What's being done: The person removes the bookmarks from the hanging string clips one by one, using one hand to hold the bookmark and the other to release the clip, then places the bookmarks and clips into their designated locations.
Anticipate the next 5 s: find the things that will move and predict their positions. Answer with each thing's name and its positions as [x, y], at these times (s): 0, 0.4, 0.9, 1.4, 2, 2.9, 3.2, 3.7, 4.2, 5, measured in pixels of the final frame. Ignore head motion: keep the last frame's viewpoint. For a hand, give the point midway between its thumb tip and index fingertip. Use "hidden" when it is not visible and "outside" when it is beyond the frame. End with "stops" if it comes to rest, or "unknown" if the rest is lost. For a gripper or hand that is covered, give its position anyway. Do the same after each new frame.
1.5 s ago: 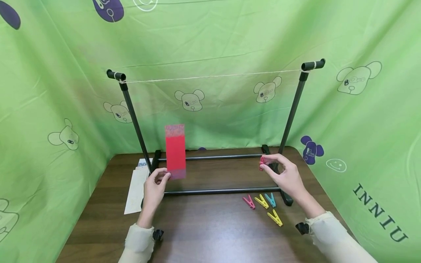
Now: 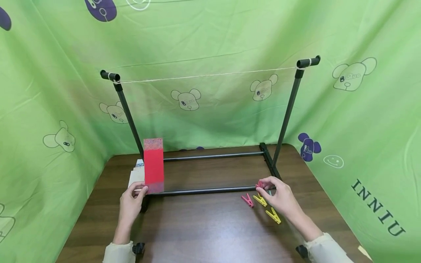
red bookmark with patterned ends: [154, 166] [149, 170] [145, 174] [141, 178] [135, 181] [131, 186] [129, 189] [131, 193] [132, 196] [132, 197]
red clothespin: [261, 185] [261, 193] [262, 198] [260, 201] [259, 203] stops
left hand: [159, 186] [153, 190] [149, 193] [144, 198] [138, 201] [134, 203] [131, 205] [131, 208] stops
right hand: [269, 187] [269, 194] [268, 199] [266, 203] stops

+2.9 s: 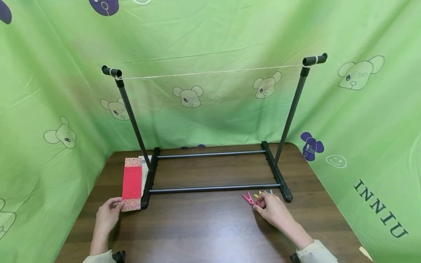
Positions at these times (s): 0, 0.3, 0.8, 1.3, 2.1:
red bookmark with patterned ends: [132, 183] [130, 186] [132, 191] [133, 194] [133, 195]

